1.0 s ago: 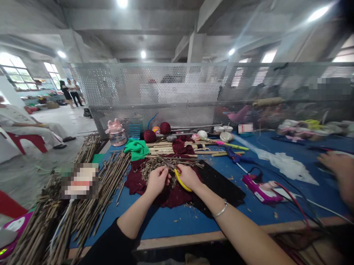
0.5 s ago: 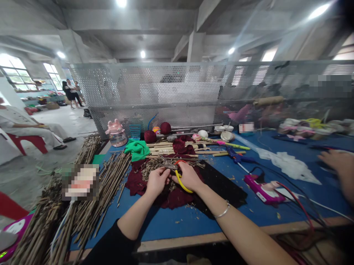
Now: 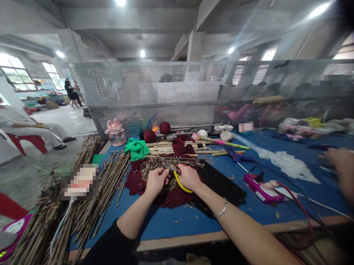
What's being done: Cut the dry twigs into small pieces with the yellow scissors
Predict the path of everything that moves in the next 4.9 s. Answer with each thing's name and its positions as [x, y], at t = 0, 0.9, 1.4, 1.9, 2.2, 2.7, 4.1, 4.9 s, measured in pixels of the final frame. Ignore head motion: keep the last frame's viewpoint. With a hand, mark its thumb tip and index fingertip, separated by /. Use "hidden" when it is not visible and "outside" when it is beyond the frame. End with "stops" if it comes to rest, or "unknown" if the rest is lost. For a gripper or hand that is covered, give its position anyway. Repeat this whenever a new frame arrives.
yellow and red handled scissors: [176, 174] [176, 165] [180, 166] [179, 167] [176, 169] stops
short dry twig: [169, 169] [164, 161] [166, 162] [159, 160] [165, 163] [167, 164] [170, 167] [168, 165]
left hand: [169, 169]/[170, 175] [163, 163]/[164, 167] [163, 163]/[163, 165] [157, 162]/[156, 158] [166, 164]/[165, 163] [166, 165]/[167, 166] [172, 167]/[173, 169] [167, 164]/[167, 163]
right hand: [179, 173]/[179, 173] [183, 165]/[181, 161] [185, 167]/[183, 163] [177, 169]/[178, 163] [176, 172]/[175, 165] [177, 170]/[177, 164] [177, 172]/[178, 170] [179, 172]/[178, 169]

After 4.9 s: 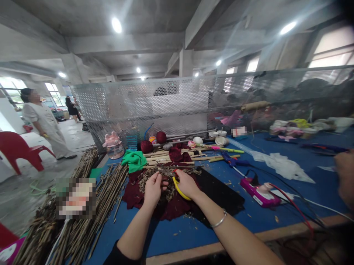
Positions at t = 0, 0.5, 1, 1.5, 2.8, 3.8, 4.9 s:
left hand: [163, 173]/[163, 172] [165, 175]/[165, 175] [166, 177]/[167, 178] [166, 177]/[169, 180] [165, 176]/[166, 177] [167, 178]/[170, 181] [166, 177]/[164, 175]

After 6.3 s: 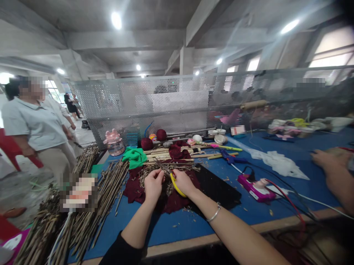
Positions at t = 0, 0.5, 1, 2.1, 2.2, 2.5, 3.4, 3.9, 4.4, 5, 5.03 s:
short dry twig: [165, 171] [165, 171] [164, 171] [165, 171] [165, 172] [165, 171] [165, 171] [161, 169] [145, 164] [151, 171] [151, 171]
left hand: [164, 171]/[162, 170] [164, 171]/[165, 172] [165, 171]/[165, 170] [165, 171]/[166, 169] [165, 171]/[166, 169] [164, 171]/[165, 169] [165, 172]/[166, 169] [159, 169]/[161, 171] [144, 166]/[146, 171] [174, 165]/[167, 169] [173, 165]/[166, 169]
right hand: [173, 176]/[173, 178] [174, 178]/[172, 174] [174, 177]/[171, 173] [172, 179]/[172, 177] [172, 178]/[172, 177] [171, 177]/[174, 171] [166, 180]/[172, 176] [168, 180]/[175, 179] [172, 177]/[174, 166] [172, 176]/[171, 158] [172, 176]/[171, 158]

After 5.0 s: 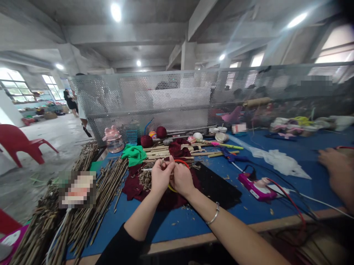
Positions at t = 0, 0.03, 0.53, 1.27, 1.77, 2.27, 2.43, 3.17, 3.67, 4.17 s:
yellow and red handled scissors: [173, 169] [173, 169] [189, 160] [180, 169] [177, 169] [179, 170] [175, 170] [177, 172] [172, 173] [173, 174]
short dry twig: [150, 169] [151, 169] [163, 169] [163, 165] [159, 163] [165, 161] [167, 161] [165, 163] [164, 166] [164, 167]
left hand: [174, 163]/[167, 167] [173, 163]/[166, 167] [168, 169]/[167, 171] [166, 166]/[164, 171] [163, 165]/[160, 169] unknown
right hand: [171, 174]/[171, 156] [171, 174]/[171, 156] [181, 159]/[181, 161] [177, 167]/[183, 174] [178, 186]/[164, 174] [172, 171]/[172, 166] [168, 171]/[170, 170] [175, 176]/[172, 169] [168, 177]/[170, 167] [167, 176]/[173, 171]

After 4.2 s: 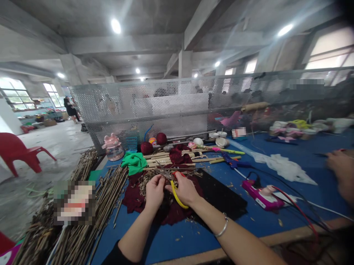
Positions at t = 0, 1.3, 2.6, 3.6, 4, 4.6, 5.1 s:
left hand: [165, 177]/[167, 177] [164, 178]/[167, 179] [163, 179]/[167, 181] [157, 174]/[158, 173] [163, 177]/[166, 176] [163, 178]/[166, 177] [163, 179]/[167, 180]
right hand: [169, 186]/[174, 180] [168, 188]/[175, 183] [176, 186]/[176, 183] [169, 186]/[174, 178] stops

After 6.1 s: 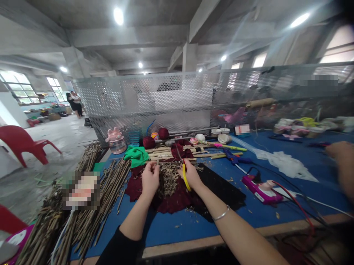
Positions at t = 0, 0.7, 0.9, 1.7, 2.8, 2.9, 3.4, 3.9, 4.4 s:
yellow and red handled scissors: [184, 167] [179, 165] [174, 171] [174, 177] stops
short dry twig: [161, 164] [166, 167] [165, 166] [165, 170] stops
left hand: [157, 166]/[157, 164] [166, 168]/[169, 167] [164, 167]/[165, 166] [163, 170]/[165, 170] [165, 168]/[166, 169] [164, 167]/[165, 167] [167, 171]/[170, 172] stops
right hand: [179, 171]/[180, 167] [166, 167]/[170, 168] [167, 174]/[172, 171] [169, 180]/[175, 176] [176, 176]/[176, 175] [174, 177]/[175, 174] [171, 181]/[174, 173] [175, 179]/[175, 176] [176, 177]/[177, 176]

